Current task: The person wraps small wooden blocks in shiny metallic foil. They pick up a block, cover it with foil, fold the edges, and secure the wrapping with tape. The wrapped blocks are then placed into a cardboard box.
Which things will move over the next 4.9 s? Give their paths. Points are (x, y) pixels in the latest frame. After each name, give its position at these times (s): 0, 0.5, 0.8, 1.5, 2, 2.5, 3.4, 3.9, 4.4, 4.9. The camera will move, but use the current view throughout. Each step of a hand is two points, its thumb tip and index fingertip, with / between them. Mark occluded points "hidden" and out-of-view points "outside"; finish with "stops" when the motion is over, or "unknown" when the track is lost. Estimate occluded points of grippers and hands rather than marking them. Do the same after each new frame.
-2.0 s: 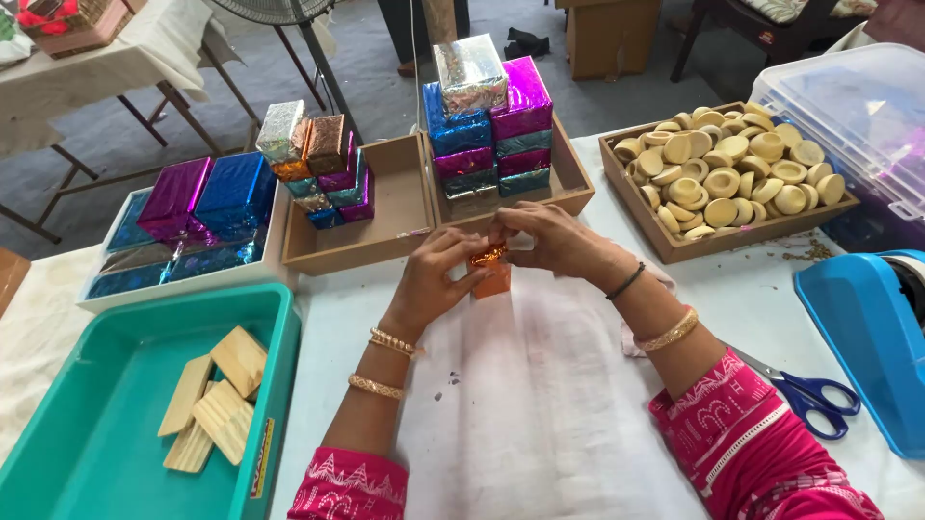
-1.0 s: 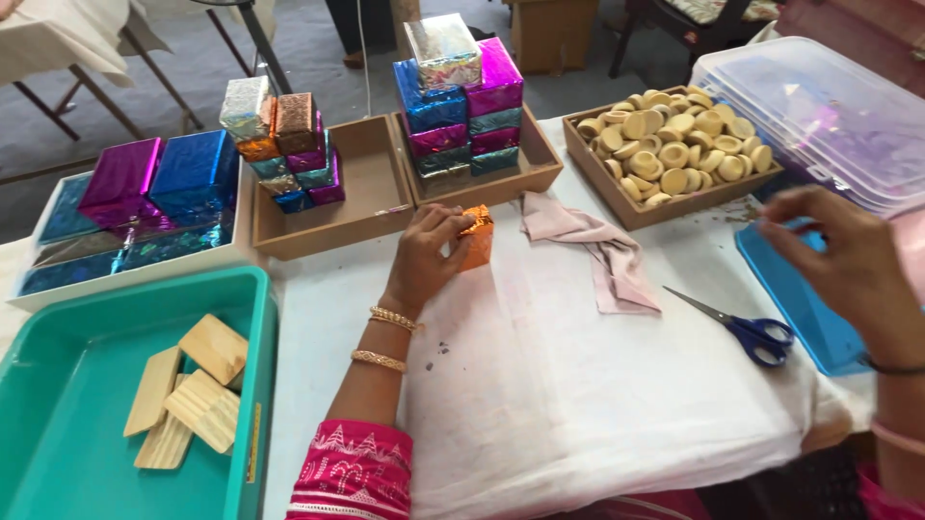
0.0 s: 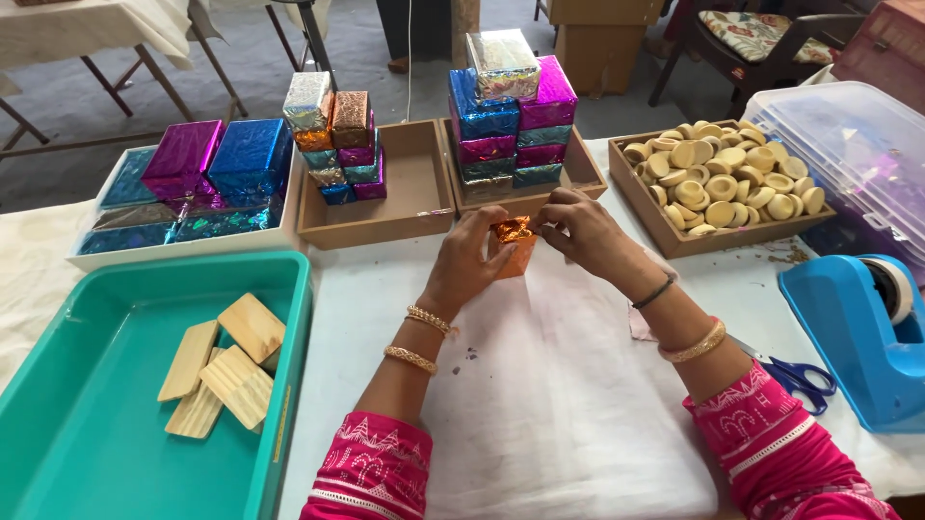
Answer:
left hand: (515, 245)/(503, 215) (503, 229)/(498, 216) (510, 234)/(503, 220) (511, 240)/(509, 237) (512, 241)/(511, 214) (513, 244)/(518, 226) (505, 250)/(514, 237) stops
right hand: (536, 229)/(536, 226) (524, 227)/(529, 220) (526, 225)/(527, 204) (518, 228)/(513, 218) (524, 233)/(523, 223) (534, 241)/(522, 233) outside outside outside outside

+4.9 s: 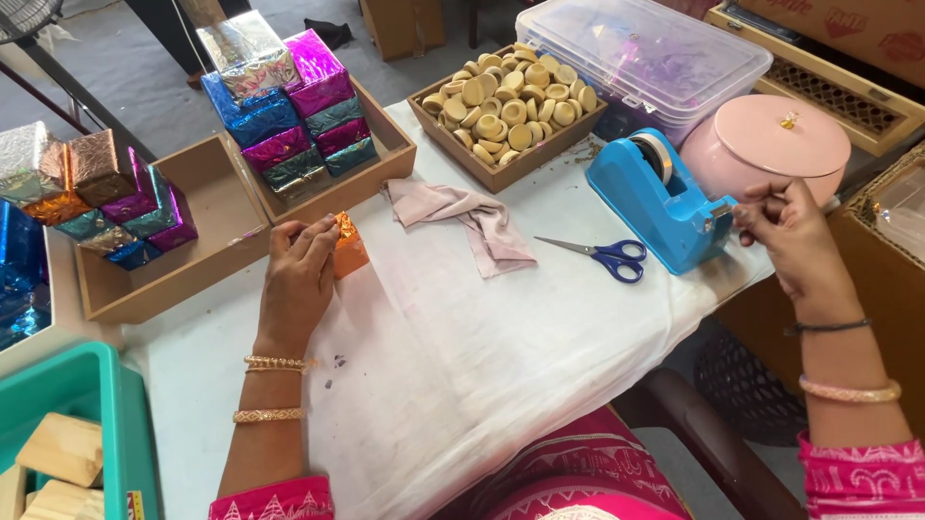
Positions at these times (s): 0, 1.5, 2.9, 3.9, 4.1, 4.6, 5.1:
orange foil-wrapped block: (347, 246) (342, 252) (343, 248) (346, 236) (342, 220) (325, 204) (301, 201)
left hand: (336, 247)/(339, 228) (333, 249)/(331, 238) (333, 249)/(327, 224) (349, 256)/(325, 223) (343, 255)/(342, 226) (348, 238)/(297, 204) (325, 230)/(271, 204)
right hand: (740, 208)/(755, 194) (329, 223)/(347, 218) (346, 226)/(344, 210) (367, 194)/(362, 214) (364, 192)/(351, 197) (346, 200)/(348, 172) (360, 189)/(345, 193)

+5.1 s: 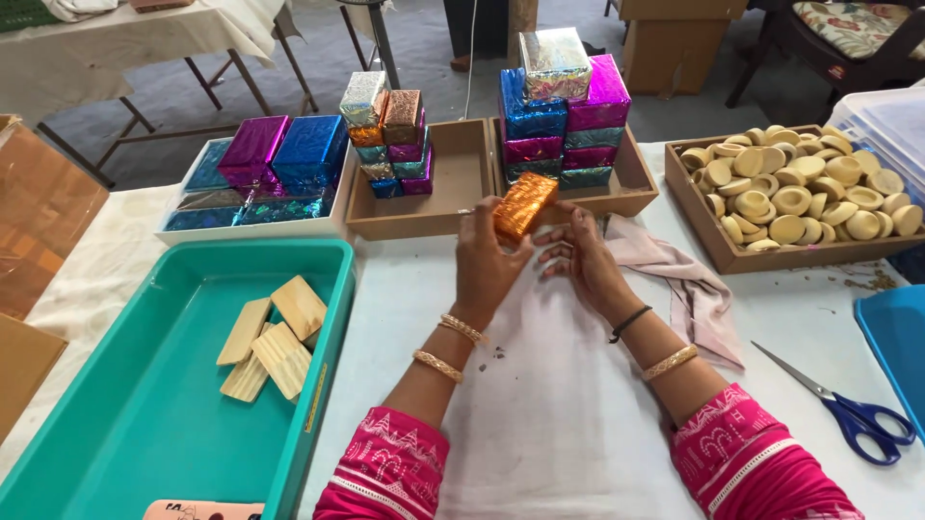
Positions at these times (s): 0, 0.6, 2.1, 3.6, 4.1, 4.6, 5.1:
orange foil-wrapped block: (525, 205) (410, 86) (388, 91) stops
wooden box with swivel lid: (282, 360) (282, 360) (282, 360) (228, 307) (488, 224) (508, 207) (513, 226)
pale pink cloth: (679, 282) (679, 282) (679, 282) (654, 277) (508, 274) (516, 281) (530, 290)
left hand: (530, 237)/(500, 198) (422, 110)/(392, 84) (513, 267)/(511, 246) (232, 272)/(225, 262) (476, 205)/(478, 174) (494, 195)/(489, 177) (495, 206)/(501, 197)
right hand: (576, 214)/(558, 210) (540, 246)/(534, 247) (525, 270)/(528, 258) (628, 231)/(630, 211) (492, 253)/(493, 222) (510, 254)/(515, 233) (521, 241)/(517, 222)

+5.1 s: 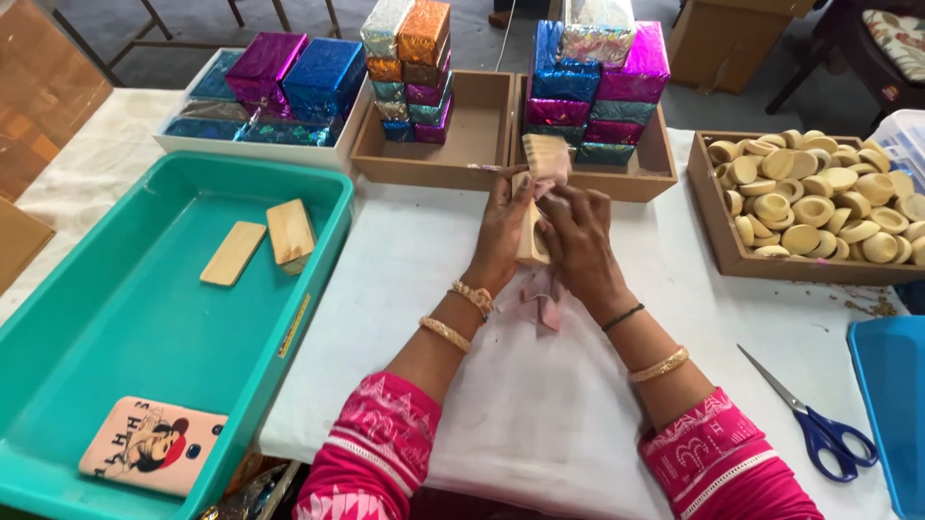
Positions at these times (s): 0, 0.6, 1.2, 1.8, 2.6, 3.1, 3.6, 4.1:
wooden box with swivel lid: (538, 202) (539, 220) (561, 263) (544, 251) (533, 254) stops
pale pink cloth: (546, 274) (601, 217) (603, 282) (639, 260) (642, 251) (642, 251) (627, 274) (556, 192)
small round wooden cup: hidden hidden hidden hidden (803, 205) (687, 160) (544, 200) hidden
left hand: (521, 178)/(529, 169) (523, 180)/(534, 178) (574, 247)/(593, 212) (549, 225)/(532, 200) (527, 204)/(528, 197) (558, 199)/(563, 184) (554, 212)/(554, 176) (548, 217)/(545, 170)
right hand: (543, 220)/(542, 199) (654, 164)/(640, 184) (627, 177)/(619, 213) (668, 180)/(680, 183) (785, 211)/(807, 195) (691, 167)/(720, 140) (623, 265)/(623, 220) (557, 229)/(540, 209)

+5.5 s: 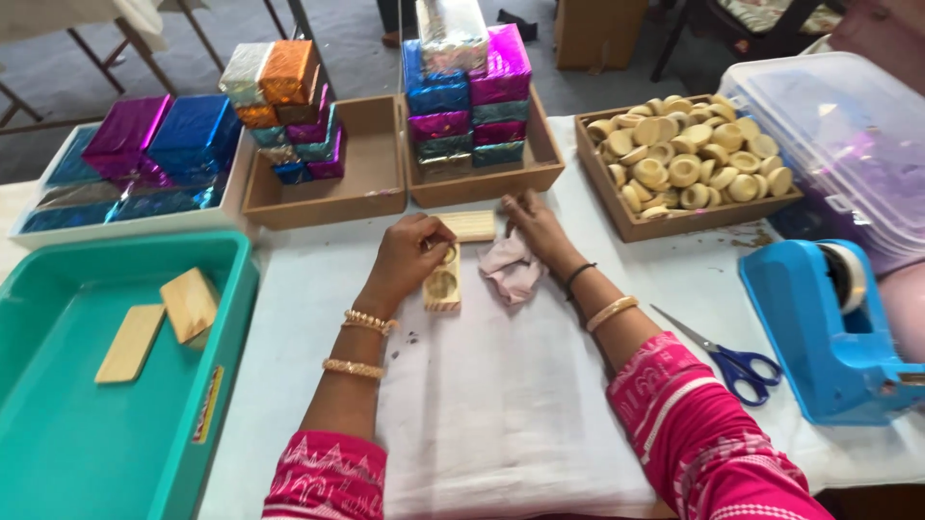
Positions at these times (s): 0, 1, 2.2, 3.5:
small round wooden cup: hidden (664, 172) (450, 243) hidden
left hand: (450, 245)/(451, 240) (660, 193)/(679, 157) (467, 254)/(446, 214) (472, 308)/(459, 240)
right hand: (506, 200)/(511, 208) (484, 223)/(493, 226) (490, 214)/(489, 207) (487, 273)/(489, 240)

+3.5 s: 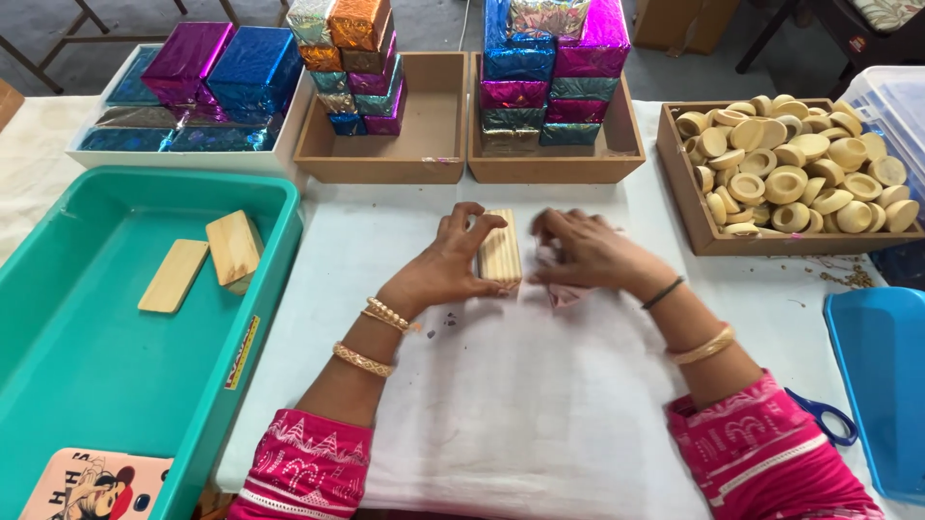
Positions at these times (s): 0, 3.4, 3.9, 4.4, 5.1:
left hand: (508, 298)/(506, 226) outside outside outside outside
right hand: (530, 264)/(537, 230) (398, 319)/(413, 318) outside outside outside

